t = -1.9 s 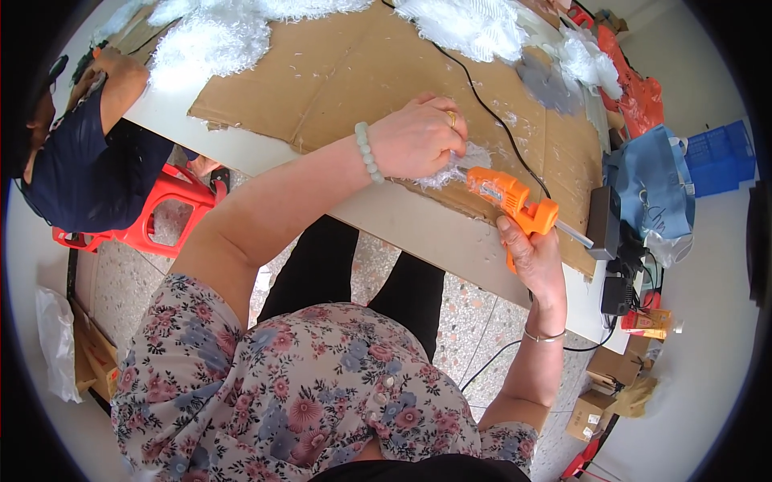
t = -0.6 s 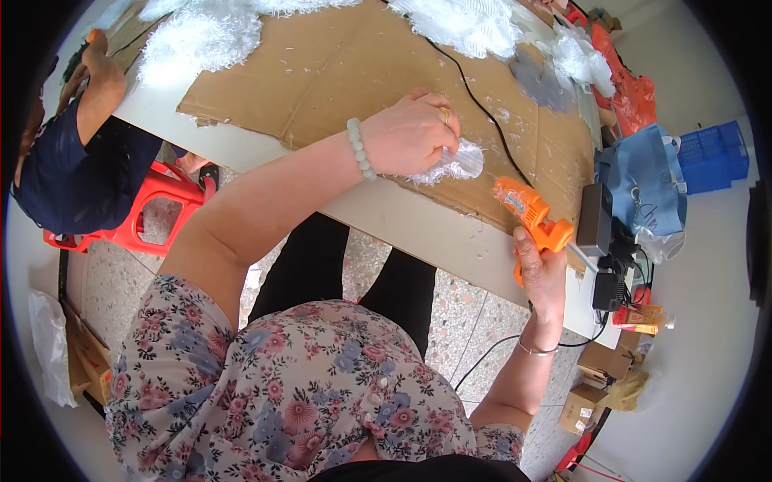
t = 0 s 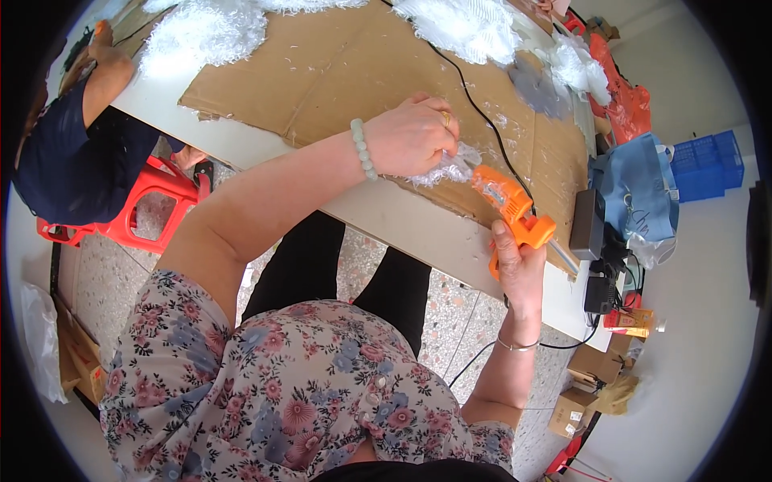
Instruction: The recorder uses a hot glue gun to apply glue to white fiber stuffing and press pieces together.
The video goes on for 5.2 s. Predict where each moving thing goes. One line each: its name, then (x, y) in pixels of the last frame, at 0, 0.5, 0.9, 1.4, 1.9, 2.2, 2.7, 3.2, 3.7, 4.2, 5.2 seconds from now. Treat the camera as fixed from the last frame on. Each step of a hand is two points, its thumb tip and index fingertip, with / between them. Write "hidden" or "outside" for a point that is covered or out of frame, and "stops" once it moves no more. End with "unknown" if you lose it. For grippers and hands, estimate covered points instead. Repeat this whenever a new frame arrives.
orange hot glue gun: (514, 210) (507, 212) (517, 217) (511, 210) (510, 208) (518, 208) (512, 205) (514, 197) (508, 203) (506, 196) (525, 198)
right hand: (495, 226)/(500, 226) (490, 231)/(496, 230) (502, 234)/(507, 230) (492, 228)/(499, 226) (490, 226)/(495, 227) (502, 224)/(503, 223) (494, 220)/(501, 220) (496, 213)/(504, 212) (490, 218)/(502, 215) (491, 212)/(498, 216) (516, 205)/(513, 197)

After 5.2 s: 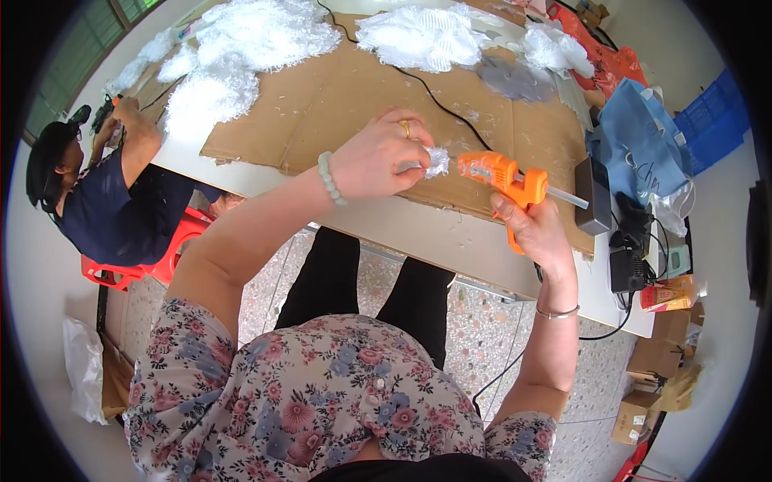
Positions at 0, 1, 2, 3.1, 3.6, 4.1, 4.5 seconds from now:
orange hot glue gun: (509, 182) (468, 174) (508, 162) (517, 152) (518, 167) (534, 164) (573, 182)
white fluffy fabric piece: (428, 161) (403, 158) (407, 157) (215, 37) (166, 69) hidden hidden
left hand: (415, 169)/(419, 165) (387, 158)/(388, 136) (388, 157)/(390, 138) (242, 37)/(242, 27) (179, 59)/(176, 68) (345, 23)/(344, 19) (413, 9)/(427, 8)
right hand: (499, 190)/(499, 185) (460, 195)/(467, 188) (495, 177)/(494, 169) (509, 160)/(505, 169) (508, 178)/(505, 168) (536, 166)/(523, 158) (584, 185)/(555, 188)

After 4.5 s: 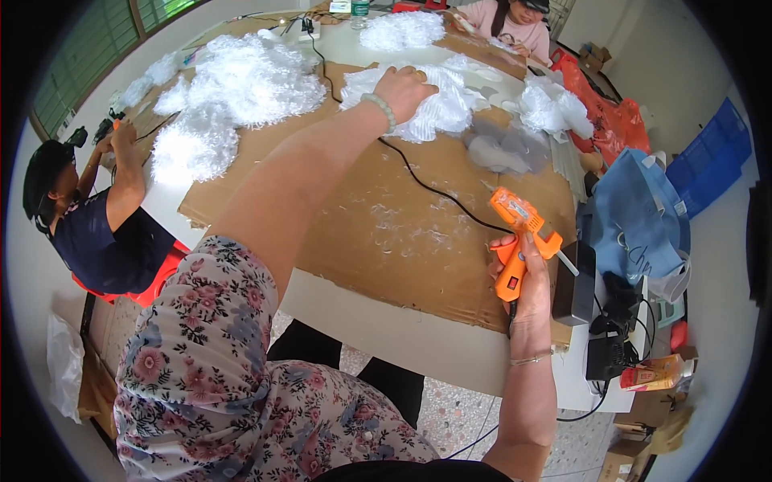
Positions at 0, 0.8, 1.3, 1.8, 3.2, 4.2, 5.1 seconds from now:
orange hot glue gun: (522, 229) (503, 214) (501, 210) (500, 205) (514, 218) (515, 212) (518, 213)
white ribbed fluffy fabric piece: (428, 96) (335, 146) (376, 209) (391, 213) (394, 219) stops
left hand: (414, 97)/(424, 96) (342, 116)/(341, 115) (415, 220)/(416, 210) (368, 235)/(372, 225) (422, 169)/(418, 165) (454, 149)/(452, 147) (345, 198)/(355, 185)
right hand: (530, 230)/(509, 235) (509, 212)/(496, 213) (504, 208)/(494, 206) (503, 204)/(493, 201) (517, 211)/(503, 214) (517, 205)/(504, 208) (519, 205)/(512, 205)

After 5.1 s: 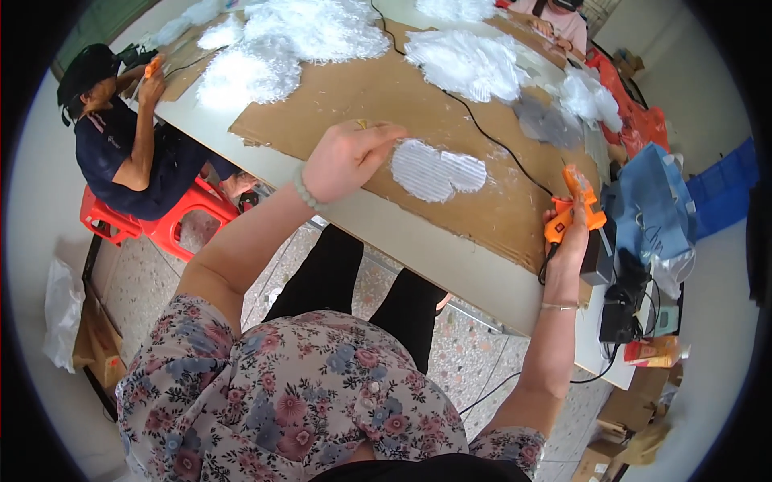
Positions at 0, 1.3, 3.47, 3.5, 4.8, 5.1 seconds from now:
orange hot glue gun: (578, 202) (576, 203) (511, 158) (514, 157) (531, 192) (523, 188)
white ribbed fluffy fabric piece: (437, 171) (443, 175) (441, 177) (443, 177) (450, 178) (451, 178)
left hand: (385, 144)/(401, 130) (420, 190)/(424, 178) (419, 204)/(428, 191) (420, 205)/(430, 191) (433, 215)/(424, 203) (434, 214)/(424, 202)
right hand: (581, 194)/(572, 191) (577, 198)/(566, 194) (507, 156)/(492, 158) (512, 157)/(497, 158) (519, 203)/(522, 196) (511, 203)/(515, 198)

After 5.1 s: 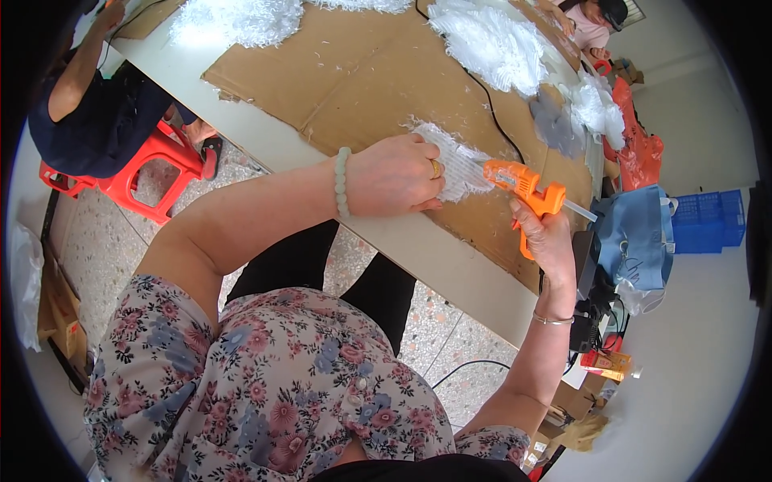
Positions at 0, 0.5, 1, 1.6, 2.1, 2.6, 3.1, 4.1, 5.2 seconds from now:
orange hot glue gun: (527, 192) (517, 178) (501, 163) (495, 157) (487, 151) (510, 153) (518, 160) (503, 163) (538, 170)
right hand: (513, 205)/(515, 198) (504, 196)/(507, 191) (489, 181)/(493, 173) (483, 175)/(484, 168) (475, 170)/(479, 161) (496, 166)/(496, 162) (508, 174)/(504, 168) (489, 179)/(491, 174) (521, 180)/(519, 176)

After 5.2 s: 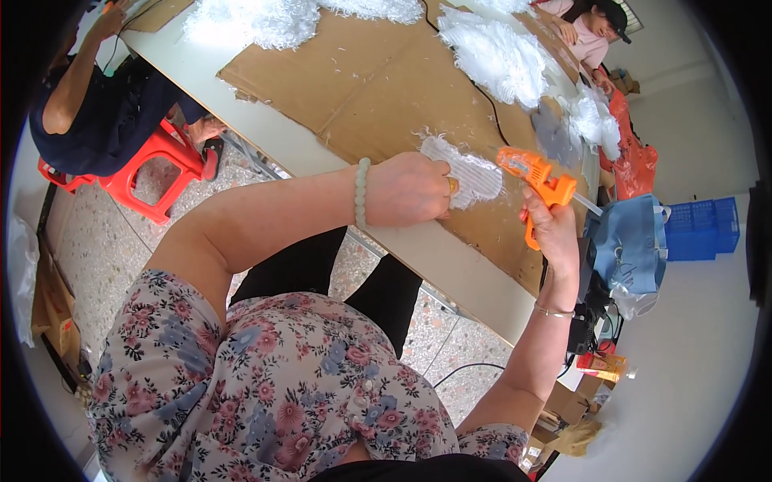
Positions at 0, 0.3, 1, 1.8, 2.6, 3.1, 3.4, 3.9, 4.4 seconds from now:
orange hot glue gun: (539, 180) (520, 194) (538, 194) (537, 209) (518, 192) (508, 192) (499, 180) (491, 171) (489, 169)
white ribbed fluffy fabric piece: (463, 172) (463, 173) (461, 173) (463, 175) (459, 174) (453, 174) stops
right hand: (524, 189)/(521, 185) (509, 208)/(511, 203) (523, 207)/(522, 197) (523, 219)/(525, 213) (499, 208)/(504, 200) (490, 208)/(498, 200) (482, 197)/(486, 190) (477, 184)/(477, 184) (476, 181)/(476, 183)

